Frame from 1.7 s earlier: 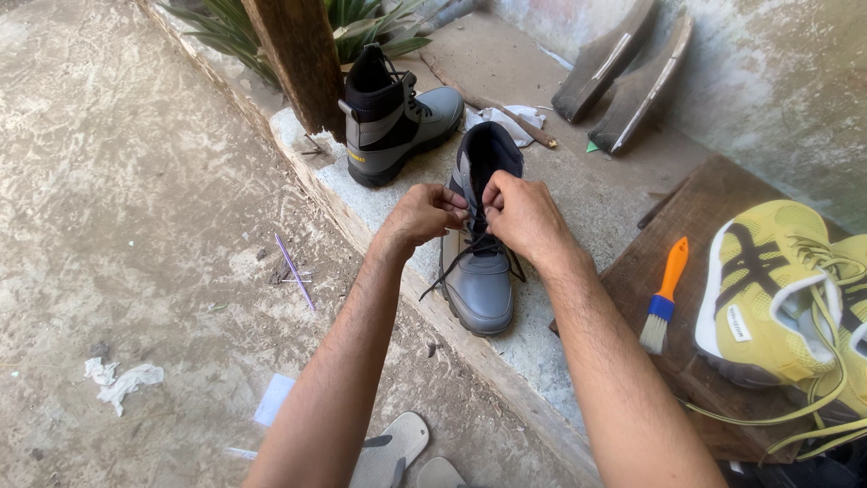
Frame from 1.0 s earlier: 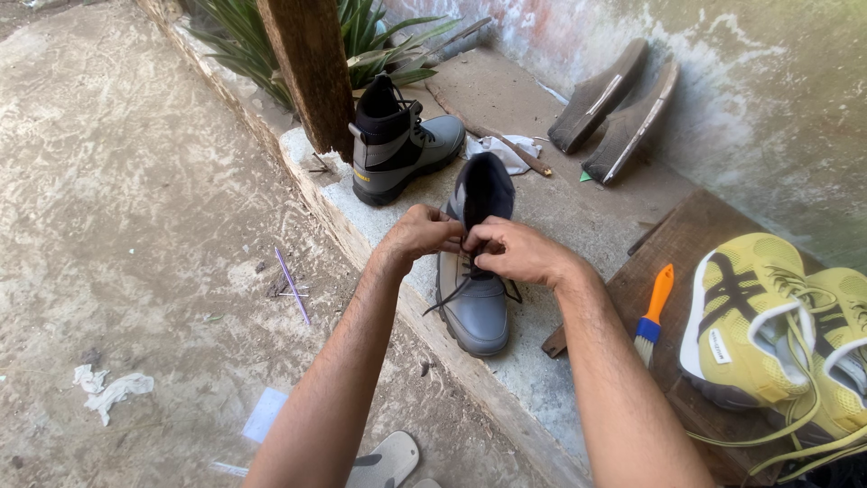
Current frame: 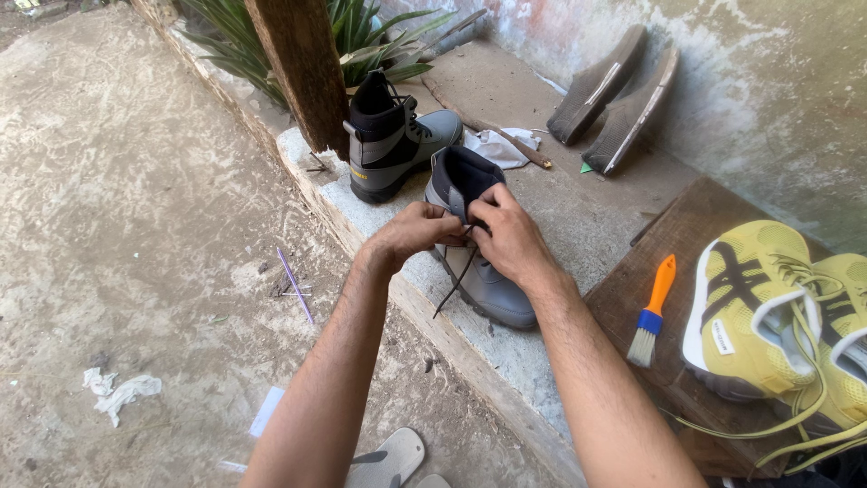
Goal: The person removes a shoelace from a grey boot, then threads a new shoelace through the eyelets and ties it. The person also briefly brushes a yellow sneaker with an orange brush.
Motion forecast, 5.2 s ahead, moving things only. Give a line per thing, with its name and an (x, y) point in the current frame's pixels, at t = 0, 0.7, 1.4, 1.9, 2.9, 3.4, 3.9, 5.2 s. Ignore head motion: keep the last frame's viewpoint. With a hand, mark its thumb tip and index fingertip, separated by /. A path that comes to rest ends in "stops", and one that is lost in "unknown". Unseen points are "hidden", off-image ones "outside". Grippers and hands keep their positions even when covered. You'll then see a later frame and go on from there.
grey and black boot: (474, 241) (482, 236) (476, 245) (482, 249) (489, 246) (492, 244) (488, 242) (477, 249)
black shoelace: (467, 244) (471, 252) (476, 245) (485, 244) (501, 241) (506, 242) (490, 239) (473, 247)
left hand: (458, 227)/(460, 234) (472, 206)/(454, 218) (450, 206)/(435, 203) (484, 215)/(481, 208) (495, 237)/(488, 214) (499, 234)/(500, 225) (470, 220)/(476, 209) (457, 216)/(469, 212)
right hand: (468, 237)/(471, 221) (419, 387)/(402, 388) (493, 229)/(501, 227) (493, 227)/(497, 229) (500, 220)/(482, 229) (523, 223)/(524, 215) (501, 225)/(506, 210) (473, 258)/(468, 247)

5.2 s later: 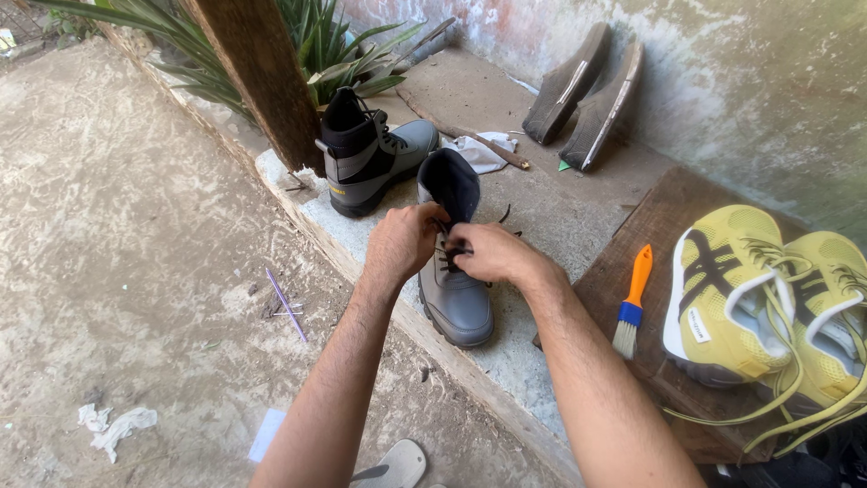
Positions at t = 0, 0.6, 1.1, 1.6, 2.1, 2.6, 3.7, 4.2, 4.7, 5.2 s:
grey and black boot: (452, 255) (440, 259) (436, 264) (436, 260) (447, 261) (445, 255) (442, 265) stops
black shoelace: (450, 253) (426, 258) (432, 268) (451, 253) (455, 241) (461, 246) (456, 267) (458, 249) (452, 281) (440, 274)
left hand: (430, 224)/(443, 219) (429, 241)/(439, 221) (406, 258)/(404, 249) (413, 273)/(416, 254) (446, 261)/(441, 251) (462, 256)/(451, 259) (460, 258)/(462, 250) (464, 250)/(457, 244) (460, 288)/(458, 279) (422, 234)/(434, 232)
right hand: (450, 265)/(445, 254) (442, 266)/(425, 269) (434, 262)/(432, 234) (488, 210)/(474, 203) (477, 180)/(457, 156) (456, 227)/(460, 222) (448, 222)/(447, 232) (451, 308)/(451, 313) (469, 254)/(470, 268) (445, 262)/(450, 256)

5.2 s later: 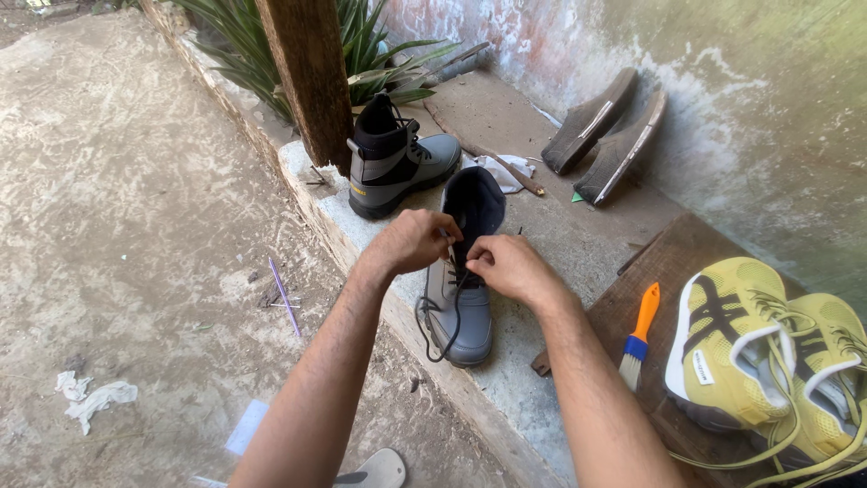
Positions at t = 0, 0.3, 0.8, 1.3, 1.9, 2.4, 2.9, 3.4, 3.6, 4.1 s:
black shoelace: (458, 282) (453, 277) (453, 282) (450, 280) (455, 276) (462, 277) (456, 281) (463, 279) (423, 301) (433, 258)
left hand: (446, 241)/(456, 240) (439, 253)/(453, 247) (453, 263)/(453, 256) (452, 257)/(453, 244) (451, 264)/(446, 247) (465, 237)/(460, 234) (431, 248)/(449, 241) (463, 291)/(457, 271) (454, 264)/(453, 256) (469, 207)/(471, 191)
right hand: (464, 271)/(468, 265) (459, 272)/(462, 267) (467, 269)/(459, 262) (448, 268)/(457, 261) (450, 248)/(453, 253) (453, 255)/(454, 255) (469, 274)/(463, 265) (476, 278)/(480, 278) (483, 271)/(479, 274) (479, 284)/(478, 277)

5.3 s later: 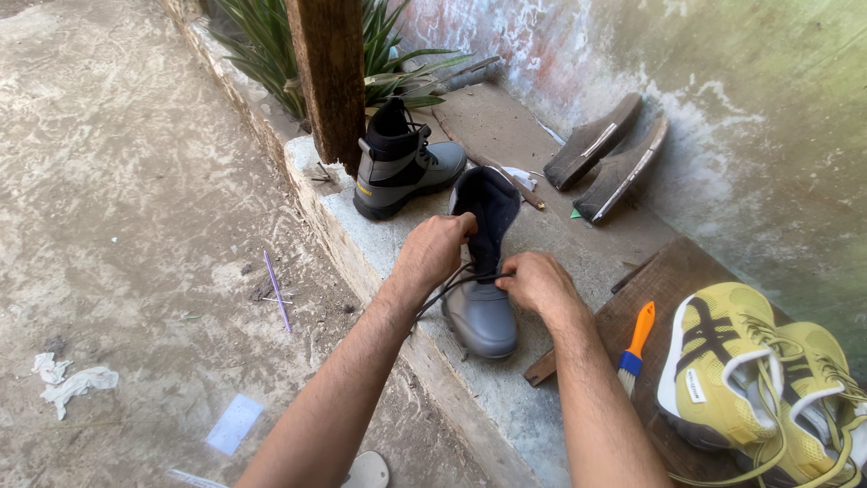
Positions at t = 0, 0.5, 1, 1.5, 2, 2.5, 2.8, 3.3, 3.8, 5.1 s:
grey and black boot: (481, 268) (457, 279) (451, 280) (453, 277) (455, 279) (451, 280) (451, 280) (454, 280) (446, 286) (475, 276)
black shoelace: (471, 278) (486, 253) (475, 263) (488, 249) (493, 253) (407, 299) (402, 301) (403, 305) (399, 345) (515, 224)
left hand: (454, 242)/(470, 233) (467, 281)/(476, 258) (499, 248)/(491, 241) (499, 256)/(488, 249) (487, 232)/(482, 230) (446, 266)/(446, 267) (438, 286)/(451, 267) (452, 277)/(454, 260) (471, 266)/(477, 244) (487, 229)/(492, 221)
right hand: (498, 289)/(504, 280) (491, 254)/(493, 263) (473, 282)/(475, 282) (489, 260)/(490, 236) (490, 300)/(472, 301) (452, 288)/(457, 282) (452, 294)/(458, 291) (445, 299)/(454, 267) (449, 273)/(448, 272) (497, 229)/(493, 234)

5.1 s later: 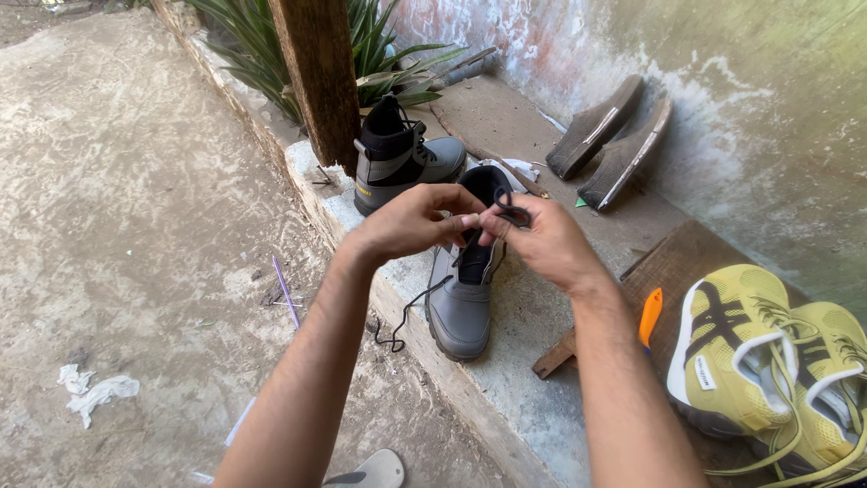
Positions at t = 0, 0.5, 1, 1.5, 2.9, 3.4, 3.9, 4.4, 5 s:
black shoelace: (504, 217) (485, 279) (483, 367) (443, 304) (431, 305) (435, 308) (435, 215) (458, 279) (438, 274)
left hand: (475, 224)/(481, 215) (466, 264)/(474, 251) (448, 275)/(450, 262) (467, 274)/(455, 283) (454, 284)/(443, 286) (453, 282)/(443, 291) (422, 183)/(419, 192) (460, 293)/(447, 281) (459, 243)/(450, 239)
right hand: (486, 223)/(483, 229) (486, 257)/(478, 263) (464, 282)/(466, 274) (451, 292)/(453, 275) (473, 279)/(461, 268) (465, 286)/(461, 270) (457, 288)/(456, 272) (468, 282)/(462, 268) (469, 276)/(463, 268)

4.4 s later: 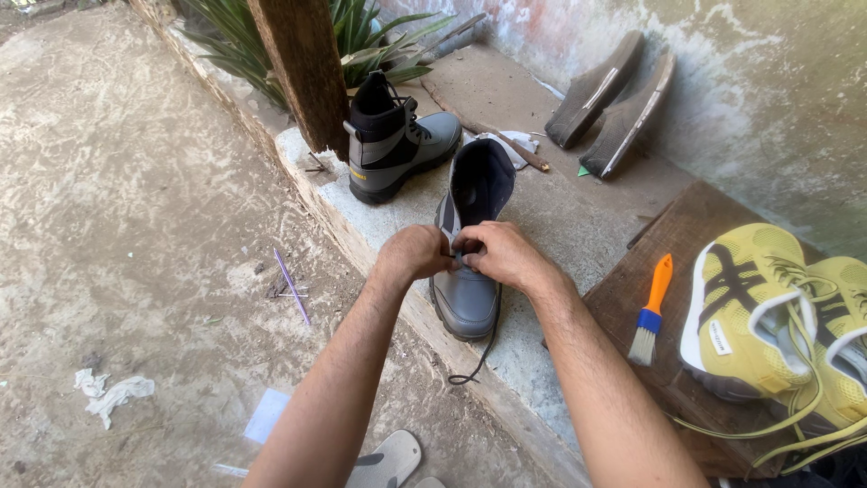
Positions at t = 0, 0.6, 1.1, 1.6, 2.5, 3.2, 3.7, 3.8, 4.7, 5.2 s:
grey and black boot: (469, 247) (469, 246) (469, 246) (469, 249) (463, 247) (472, 255) (472, 255) (472, 255) (489, 222) (535, 241)
black shoelace: (454, 258) (433, 255) (449, 234) (441, 257) (442, 236) (460, 193) (511, 212) (518, 220) (744, 100) (713, 160)
left hand: (457, 271)/(444, 261) (451, 221)/(442, 217) (460, 223)/(447, 217) (454, 272)/(442, 255) (448, 234)/(436, 229) (471, 148)/(481, 153) (506, 182)/(508, 183) (527, 199)/(522, 197) (501, 221)/(491, 217) (514, 229)/(522, 210)
right hand: (464, 260)/(457, 246) (465, 254)/(458, 246) (465, 258)/(461, 248) (473, 241)/(467, 243) (463, 249)/(454, 246) (484, 195)/(438, 216) (531, 151)/(490, 173) (523, 158)/(501, 166) (823, 47)/(818, 43) (738, 137)/(725, 132)

